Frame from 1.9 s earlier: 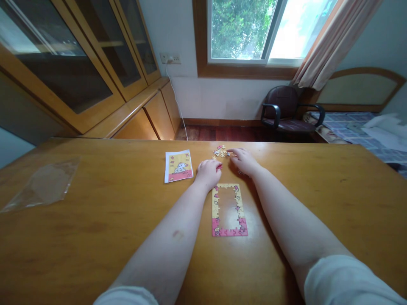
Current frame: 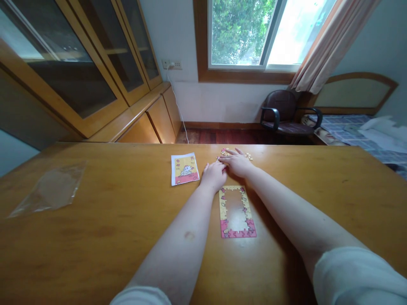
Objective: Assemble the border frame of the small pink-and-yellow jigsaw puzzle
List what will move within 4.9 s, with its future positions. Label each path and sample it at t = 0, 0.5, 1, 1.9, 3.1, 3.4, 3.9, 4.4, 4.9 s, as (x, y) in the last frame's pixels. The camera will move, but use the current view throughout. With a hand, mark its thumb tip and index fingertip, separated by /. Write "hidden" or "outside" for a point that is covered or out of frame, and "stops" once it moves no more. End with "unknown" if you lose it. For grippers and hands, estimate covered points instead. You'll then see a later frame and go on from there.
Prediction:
left hand: (224, 170)/(229, 168) (220, 169)/(224, 166) (216, 169)/(220, 166) (218, 168)/(222, 161) (217, 168)/(220, 163) (218, 169)/(221, 163) (219, 169)/(222, 165) (225, 171)/(228, 163) (227, 172)/(229, 164)
right hand: (226, 164)/(217, 161) (237, 171)/(231, 169) (220, 161)/(218, 156) (230, 157)/(228, 153) (225, 168)/(221, 164) (230, 172)/(226, 165) (227, 173)/(224, 166) (254, 166)/(250, 161) (240, 167)/(237, 162)

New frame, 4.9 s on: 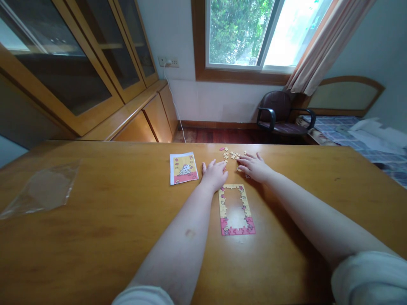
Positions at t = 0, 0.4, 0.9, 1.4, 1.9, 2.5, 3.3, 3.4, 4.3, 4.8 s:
pink-and-yellow puzzle border frame: (236, 209) (236, 209) (236, 209) (236, 209) (236, 209) (236, 209) (235, 208) (235, 209) (232, 204) (231, 201)
left hand: (227, 171)/(228, 163) (224, 167)/(225, 161) (224, 167)/(224, 162) (214, 161)/(216, 158) (213, 159)/(216, 159) (212, 165)/(213, 169) (230, 236)/(223, 186) (230, 242)/(227, 189) (229, 229)/(224, 185) unknown
right hand: (239, 166)/(236, 161) (226, 173)/(224, 162) (237, 160)/(237, 153) (219, 153)/(219, 148) (226, 166)/(223, 165) (244, 175)/(248, 184) (235, 220)/(238, 184) (235, 220)/(239, 186) (230, 211)/(235, 185) (228, 204)/(232, 181)

